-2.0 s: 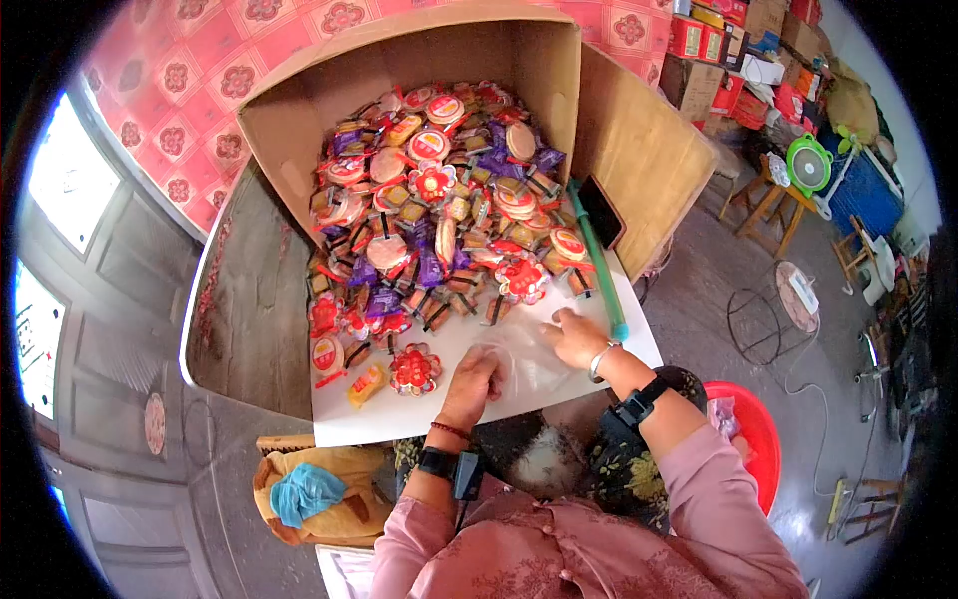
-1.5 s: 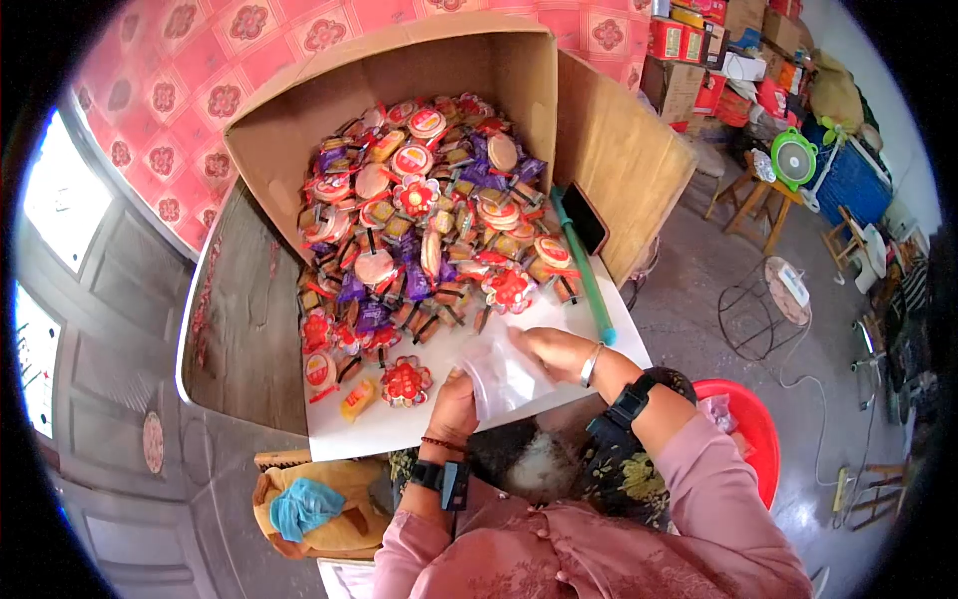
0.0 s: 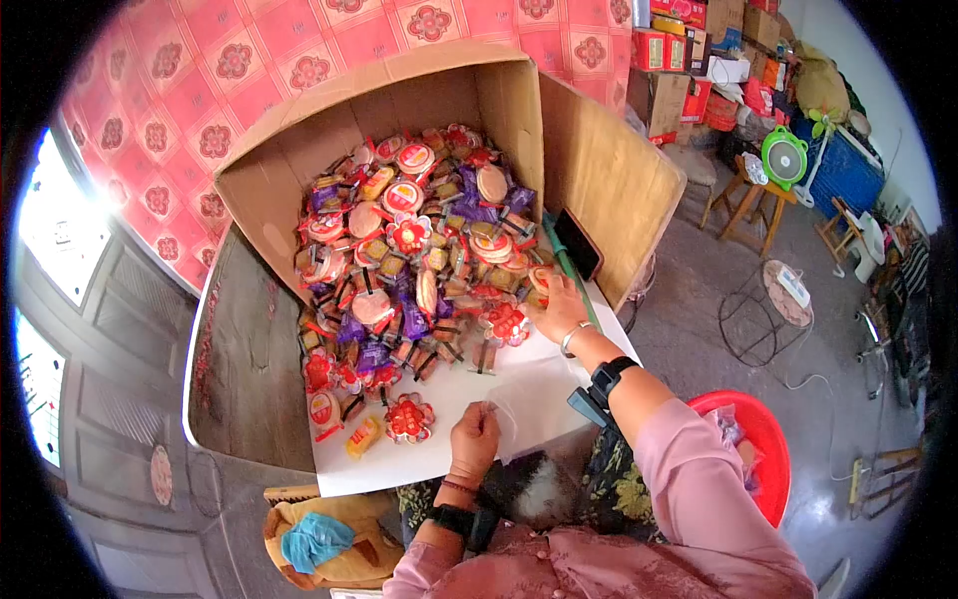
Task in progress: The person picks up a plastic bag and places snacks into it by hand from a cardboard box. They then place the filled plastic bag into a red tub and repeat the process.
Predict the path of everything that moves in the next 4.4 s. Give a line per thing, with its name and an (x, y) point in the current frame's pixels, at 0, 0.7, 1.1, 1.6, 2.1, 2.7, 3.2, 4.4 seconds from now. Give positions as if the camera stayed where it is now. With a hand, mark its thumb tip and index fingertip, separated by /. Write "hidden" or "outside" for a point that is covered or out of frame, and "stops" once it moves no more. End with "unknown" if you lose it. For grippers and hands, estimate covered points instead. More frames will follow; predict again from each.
clear plastic bag: (516, 407) (513, 411) (511, 412) (511, 414) (510, 412) (519, 382) (534, 376) (540, 372)
round snack packet with red label: (540, 280) (487, 322) (487, 339) (451, 378) (451, 378) (451, 378) (451, 378) (490, 409)
red flower-shaped snack packet: (504, 323) (459, 357) (456, 361) hidden hidden hidden hidden hidden
purple snack packet: hidden hidden hidden (471, 334) (463, 350) (458, 357) stops
left hand: (489, 409)/(491, 403) (493, 412)/(493, 406) (493, 409)/(492, 406) (492, 409)/(488, 400) (488, 409)/(486, 401) (492, 410)/(488, 400) (463, 404)/(462, 413) (467, 414)/(465, 415)
right hand: (521, 306)/(545, 267) (484, 334)/(495, 309) (473, 347)/(494, 305) (467, 355)/(469, 338) (471, 360)/(467, 335) (507, 408)/(520, 405) (535, 378)/(548, 378) (535, 374)/(539, 375)

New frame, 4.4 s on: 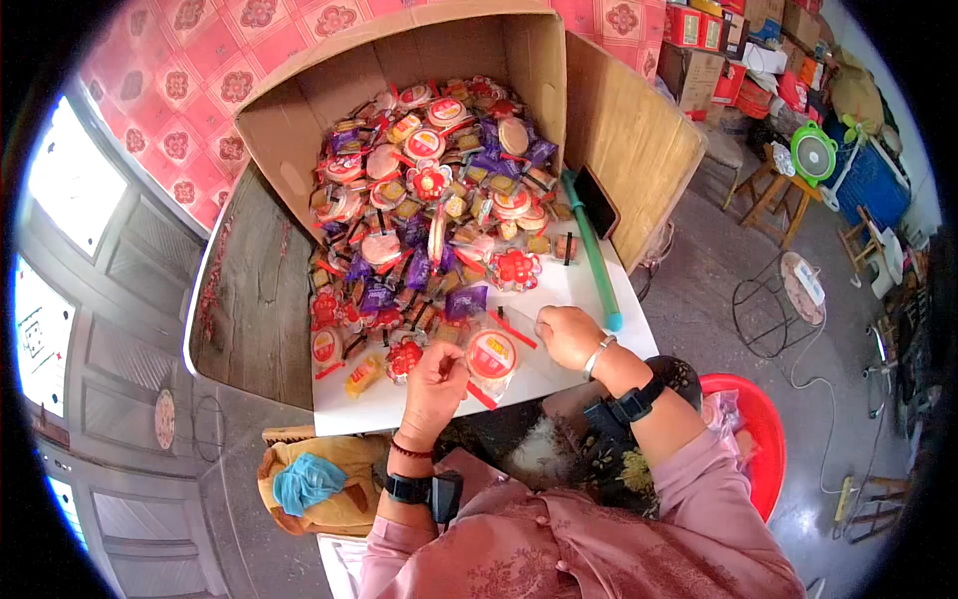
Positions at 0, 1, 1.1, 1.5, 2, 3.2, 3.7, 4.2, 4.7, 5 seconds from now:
clear plastic bag: (545, 322) (520, 339) (520, 339) (532, 324) (530, 321) (544, 316) (539, 328) (527, 325) stops
round snack packet with red label: (491, 355) (512, 375) (516, 379) (544, 315) (549, 311) (563, 313) (566, 312) (546, 312) (547, 312) (539, 319)
round snack packet with red label: (325, 347) (325, 347) (325, 347) (325, 347) (325, 347) (406, 353) (500, 364) (500, 374) (499, 376) (501, 364)
left hand: (466, 356)/(464, 356) (497, 356)/(498, 357) (502, 356)/(502, 352) (518, 355)/(509, 346) (464, 346)/(464, 338) (400, 360)/(403, 350) (489, 365)/(484, 351) (496, 360)/(488, 344) (495, 356)/(490, 350) (495, 359)/(498, 350)
right hand: (539, 323)/(544, 326) (508, 356)/(511, 353) (506, 359)/(510, 357) (509, 347)/(516, 345) (517, 337)/(522, 333) (521, 333)/(523, 328) (520, 331)/(525, 332) (503, 352)/(505, 349) (495, 358)/(500, 353) (490, 361)/(495, 358)

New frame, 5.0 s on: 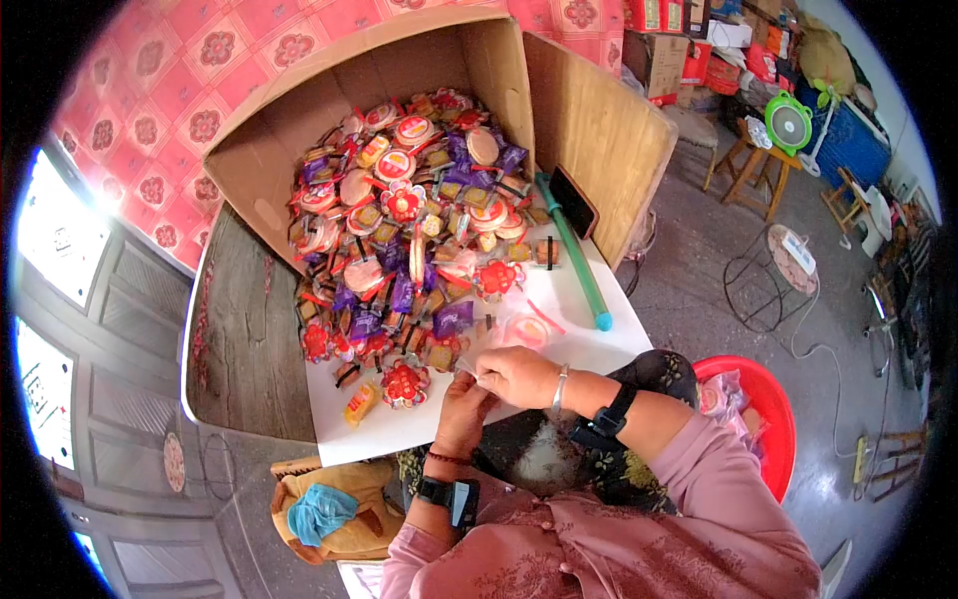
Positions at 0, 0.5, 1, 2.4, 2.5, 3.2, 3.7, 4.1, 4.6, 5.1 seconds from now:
clear plastic bag: (515, 334) (496, 330) (492, 328) (501, 368) (506, 358) (654, 299) (800, 422) (760, 493) (705, 504) (683, 498)
round snack packet with red label: (527, 329) (501, 317) (496, 319) (500, 360) (504, 349) (662, 291) (802, 427) (765, 495) (714, 507) (691, 501)
round snack packet with red label: (494, 379) (496, 357) (498, 347) (489, 397) (494, 387) (631, 306) hidden hidden hidden hidden
left hand: (487, 374)/(490, 364) (477, 358)/(497, 365) (492, 356)/(509, 357) (475, 385)/(487, 369) (479, 384)/(488, 375) (537, 373)/(539, 372) (518, 391)/(518, 389) stops
right hand: (482, 378)/(486, 374) (510, 367)/(514, 346) (511, 351)/(519, 334) (521, 349)/(522, 340) (527, 342)/(532, 332) (685, 307)/(682, 298) (809, 429)/(816, 436) (778, 493)/(783, 500) (726, 506)/(735, 506) (703, 501)/(715, 495)

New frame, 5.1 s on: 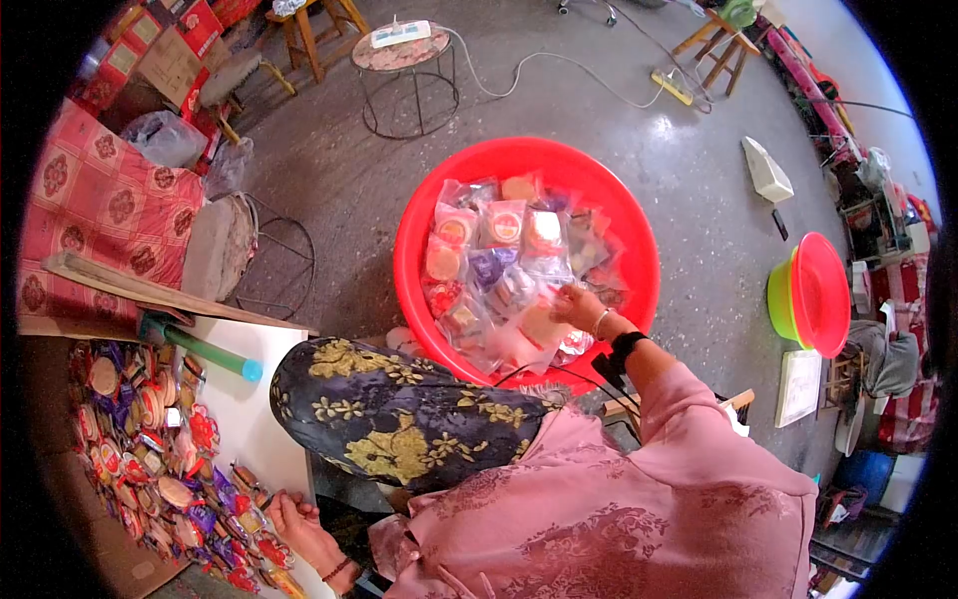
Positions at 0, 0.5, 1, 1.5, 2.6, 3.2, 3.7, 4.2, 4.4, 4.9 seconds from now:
clear plastic bag: (531, 331) (496, 350) (492, 346) (489, 348) (496, 354) hidden hidden hidden hidden hidden
left hand: (282, 493)/(284, 489) (283, 492)/(284, 488) (283, 491)/(285, 486) (283, 492)/(286, 488) (283, 495)/(283, 490) (281, 500)/(281, 496) (287, 504)/(284, 501) (308, 571)/(306, 565) outside outside
right hand: (551, 313)/(557, 291) (498, 345)/(485, 338) (505, 347)/(491, 325) (506, 357)/(490, 332) (498, 338)/(501, 322) (500, 326)/(509, 326) (383, 259)/(386, 259) (202, 499)/(202, 491) (234, 516)/(233, 510) (242, 507)/(242, 504)

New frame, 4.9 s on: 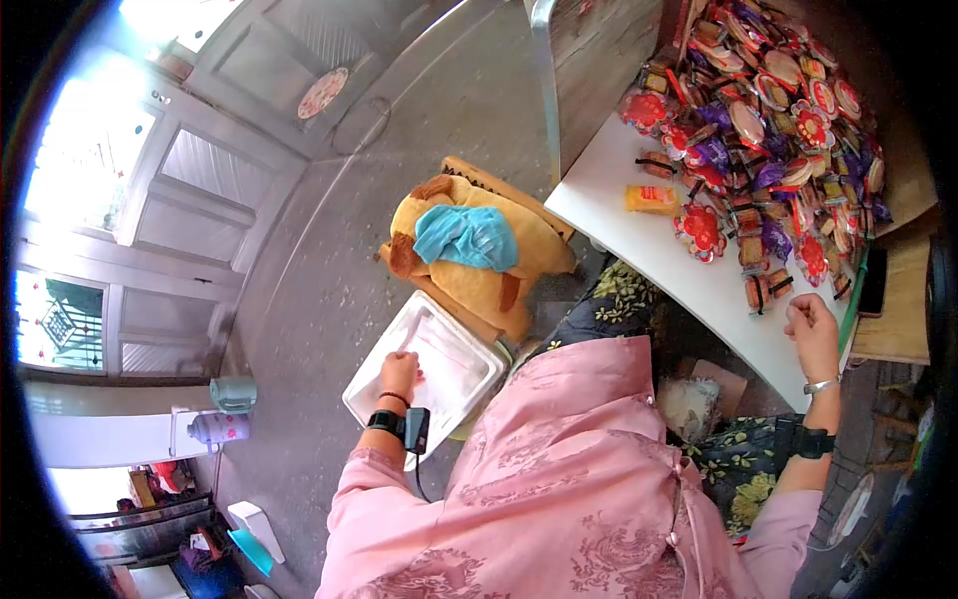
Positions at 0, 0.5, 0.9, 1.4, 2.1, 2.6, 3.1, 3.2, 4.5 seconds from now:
clear plastic bag: (439, 364) (432, 371) (427, 381) (506, 324) (813, 325) (862, 325) (795, 327) (796, 323) (811, 318)
left hand: (416, 349)/(417, 353) (439, 364)/(440, 369) (417, 362)/(419, 365) (505, 288)/(508, 298) (807, 306)/(803, 304) (858, 322)/(856, 322) (774, 312)/(772, 304) (780, 322)/(776, 312) (703, 229)/(710, 211)
right hand: (794, 304)/(793, 304) (793, 307)/(793, 307) (795, 307)/(795, 307) (782, 315)/(780, 313) (817, 333)/(811, 338) (858, 342)/(862, 352) (819, 328)/(819, 333) stops

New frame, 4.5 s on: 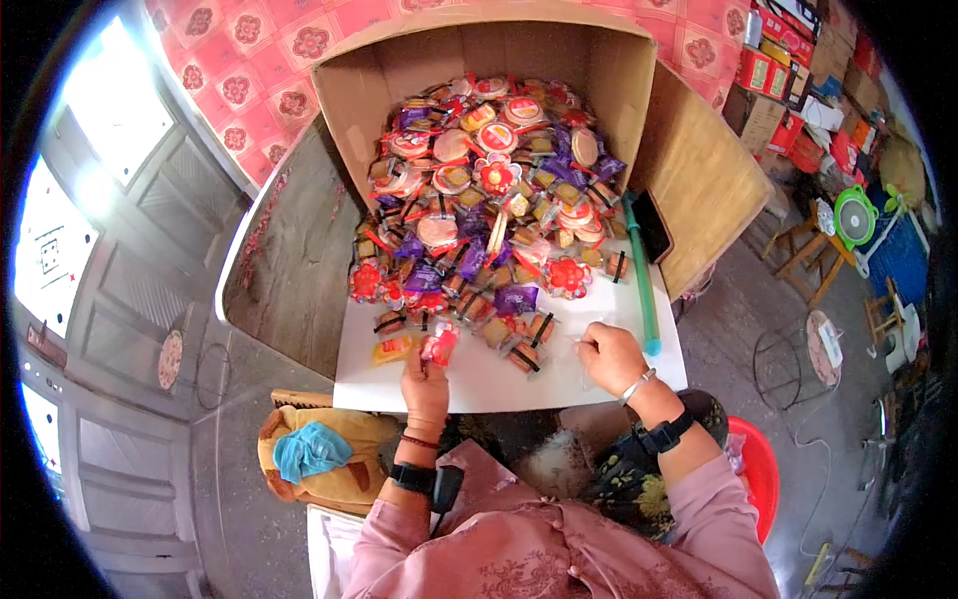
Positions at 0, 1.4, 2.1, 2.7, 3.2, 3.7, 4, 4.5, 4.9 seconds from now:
red flower-shaped snack packet: (440, 343) (560, 385) (565, 394) hidden hidden hidden hidden hidden hidden
clear plastic bag: (573, 338) (607, 338) (600, 335) (588, 338) (598, 333) (579, 340) (570, 345) stops
left hand: (432, 355)/(430, 336) (562, 373)/(564, 365) (569, 373)/(574, 374) (559, 365)/(568, 373) (549, 359)/(558, 364) (563, 363)/(571, 371) (511, 342)/(513, 324) (499, 341)/(496, 330) (478, 335)/(459, 330)
right hand: (579, 343)/(589, 342) (565, 354)/(569, 352) (559, 367)/(565, 366) (558, 363)/(563, 362) (564, 355)/(569, 351) (566, 350)/(571, 346) (575, 339)/(581, 337) stops

